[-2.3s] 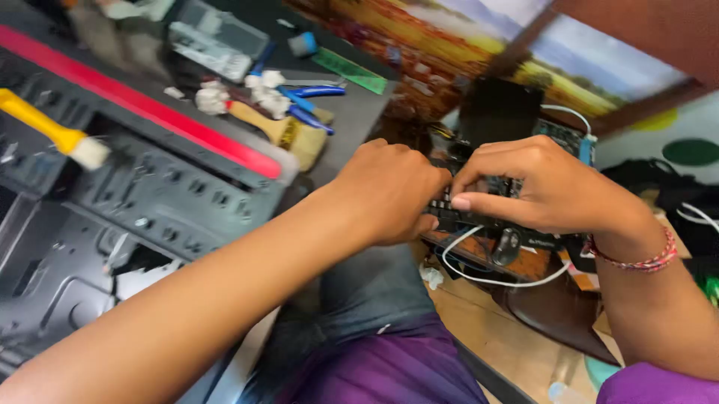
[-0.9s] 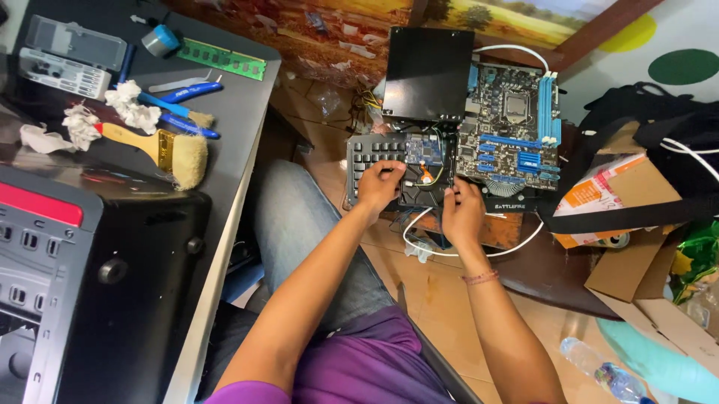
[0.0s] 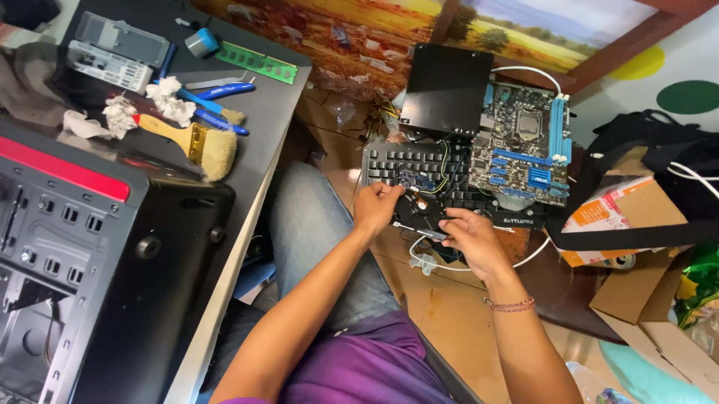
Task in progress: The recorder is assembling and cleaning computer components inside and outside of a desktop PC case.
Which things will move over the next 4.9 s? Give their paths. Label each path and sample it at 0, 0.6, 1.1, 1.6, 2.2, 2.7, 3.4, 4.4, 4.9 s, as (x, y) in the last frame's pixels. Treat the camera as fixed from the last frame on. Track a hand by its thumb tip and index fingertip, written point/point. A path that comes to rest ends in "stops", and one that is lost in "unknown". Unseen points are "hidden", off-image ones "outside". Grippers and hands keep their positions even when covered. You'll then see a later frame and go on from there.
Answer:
hard drive with blue circuit board: (421, 202) (399, 172) (427, 174) (438, 156) (427, 140) (411, 128) (373, 85) (168, 83) outside
left hand: (401, 188)/(395, 199) (373, 167)/(369, 170) (412, 161)/(407, 161) (421, 138)/(418, 138) (385, 122)/(402, 132) (366, 115)/(388, 118) (310, 84)/(338, 79) (192, 190)/(2, 93) outside
right hand: (444, 224)/(443, 213) (423, 192)/(418, 172) (442, 184)/(447, 170) (454, 173)/(467, 163) (445, 149)/(442, 136) (433, 135)/(426, 121) (402, 91)/(386, 78) (221, 72)/(193, 57) outside

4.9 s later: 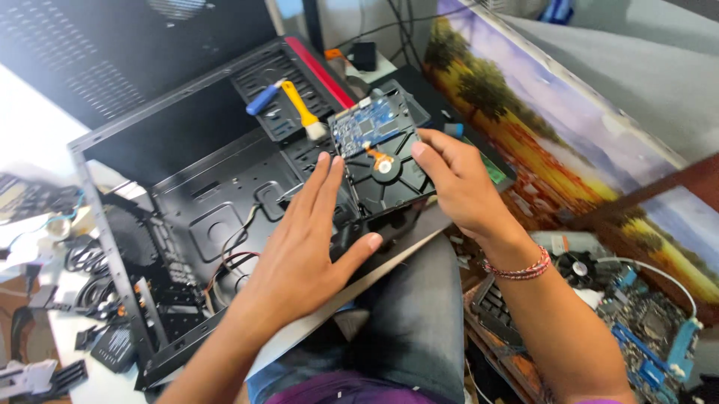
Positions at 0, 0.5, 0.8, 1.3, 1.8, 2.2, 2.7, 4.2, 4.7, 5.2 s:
hard drive with blue circuit board: (380, 151) (337, 178) (330, 177) (331, 184) (323, 189) (321, 184) (322, 178) (322, 171) stops
small yellow-handled brush: (302, 109) (302, 109) (302, 109) (302, 109) (302, 109) (302, 109) (316, 100) (308, 111) (308, 111) hidden
left hand: (376, 241)/(335, 159) (324, 240)/(290, 135) (326, 239)/(298, 129) (321, 241)/(300, 127) (318, 240)/(297, 128) (319, 234)/(287, 133) (328, 232)/(288, 134) (400, 210)/(397, 186) (568, 235)/(560, 222) (499, 230)/(488, 215)
right hand: (417, 144)/(399, 138) (354, 164)/(346, 157) (347, 163)/(350, 174) (346, 172)/(358, 177) (324, 132)/(334, 124) (299, 124)/(313, 104) (310, 112)/(309, 91) (409, 168)/(408, 165) (564, 199)/(568, 206) (520, 218)/(517, 214)

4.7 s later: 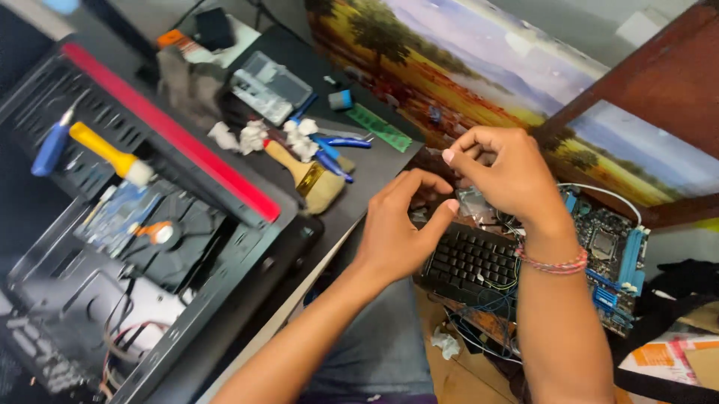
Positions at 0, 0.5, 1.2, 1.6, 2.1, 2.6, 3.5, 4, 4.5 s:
black power supply with cables: hidden hidden (366, 162) (366, 162) (366, 162) (366, 162) (378, 168) (400, 134) (423, 126)
left hand: (453, 202)/(442, 188) (418, 180)/(405, 166) (407, 158)/(398, 149) (380, 172)/(379, 167) (384, 160)/(389, 157) (390, 141)/(396, 140) (366, 180)/(364, 172) (372, 168)/(373, 163) (406, 132)/(410, 133)
right hand: (445, 154)/(452, 159) (433, 162)/(430, 158) (417, 152)/(417, 148) (453, 181)/(453, 178) (436, 191)/(435, 190) (386, 147)/(385, 150) (379, 165)/(381, 165) (415, 122)/(413, 131) (423, 138)/(421, 144)

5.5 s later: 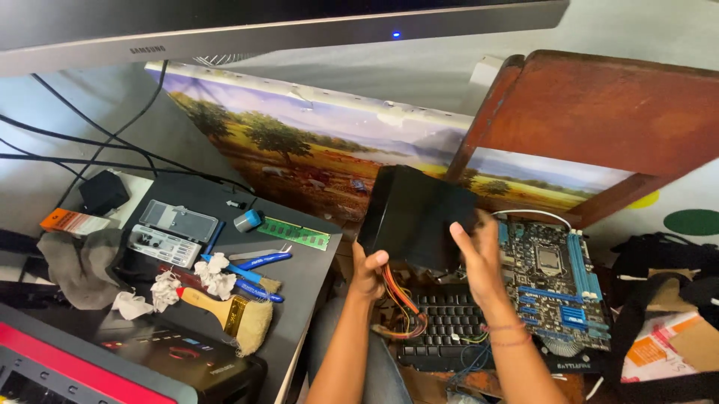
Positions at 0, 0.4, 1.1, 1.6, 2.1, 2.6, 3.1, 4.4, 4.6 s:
black power supply with cables: (418, 219) (433, 228) (468, 237) (471, 245) (465, 231) (456, 241) (447, 263) (448, 270) (449, 272)
left hand: (383, 253)/(382, 223) (387, 275)/(386, 209) (421, 261)/(408, 209) (425, 275)/(414, 214) (427, 248)/(416, 211) (424, 254)/(423, 238) (418, 278)/(409, 257) (417, 287)/(411, 267) (390, 293)/(390, 278)
right hand: (452, 229)/(473, 212) (454, 246)/(454, 221) (464, 272)/(496, 231) (468, 283)/(520, 230) (471, 255)/(505, 211) (474, 241)/(471, 241) (463, 265)/(495, 252) (432, 279)/(441, 260) (398, 288)/(403, 270)

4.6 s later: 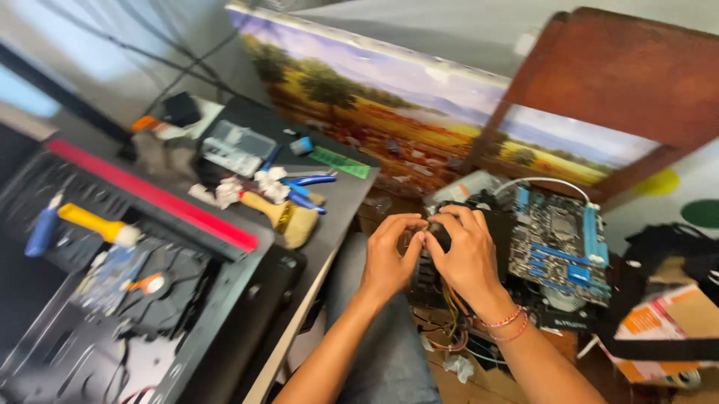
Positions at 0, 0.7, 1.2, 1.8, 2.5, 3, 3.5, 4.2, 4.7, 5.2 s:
hard drive with blue circuit board: (140, 286) (140, 286) (140, 286) (140, 286) (152, 307) (155, 310) (118, 316) (96, 341) (95, 343) (72, 357)
small yellow-handled brush: (99, 224) (99, 224) (99, 224) (97, 232) (125, 214) (114, 199) (168, 259) (149, 269) (137, 287) (131, 277)
left hand: (421, 235)/(423, 223) (233, 335)/(216, 306) outside (62, 345)/(40, 324) (73, 319)/(67, 314) (94, 362)/(97, 320) (106, 350)/(95, 328) outside/(55, 338) outside/(49, 332) outside/(84, 334)
right hand: (428, 234)/(435, 219) (246, 296)/(256, 289) (161, 367)/(193, 354) (66, 275)/(72, 255) (90, 241)/(86, 227) (61, 244)/(50, 230) (92, 354)/(102, 251) (130, 372)/(99, 283) (161, 340)/(71, 307) (164, 343)/(59, 312)

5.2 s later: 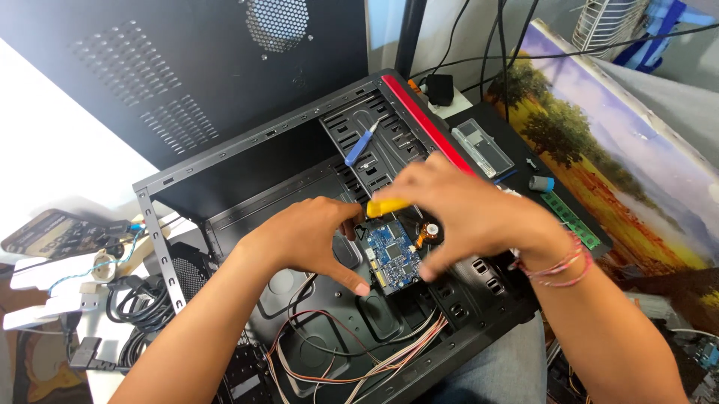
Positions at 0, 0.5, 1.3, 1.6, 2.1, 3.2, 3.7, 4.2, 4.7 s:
small yellow-handled brush: (391, 205) (379, 168) (372, 199) (367, 204) (368, 208) (371, 200) (378, 194) (375, 206) (375, 204)
left hand: (360, 298)/(352, 229) (350, 289)/(336, 249) (359, 276)/(342, 249) (361, 278)/(351, 241) (363, 279)/(347, 240) (361, 280)/(349, 242) (357, 278)/(340, 246) (355, 281)/(344, 251) (356, 276)/(345, 244)
right hand: (441, 281)/(381, 208) (367, 175)/(370, 185) (364, 216)/(368, 216) (359, 218)/(366, 218) (359, 222)/(367, 221) (362, 216)/(368, 219) (371, 203)/(364, 202) (367, 219)/(357, 213) (367, 216)/(368, 204)

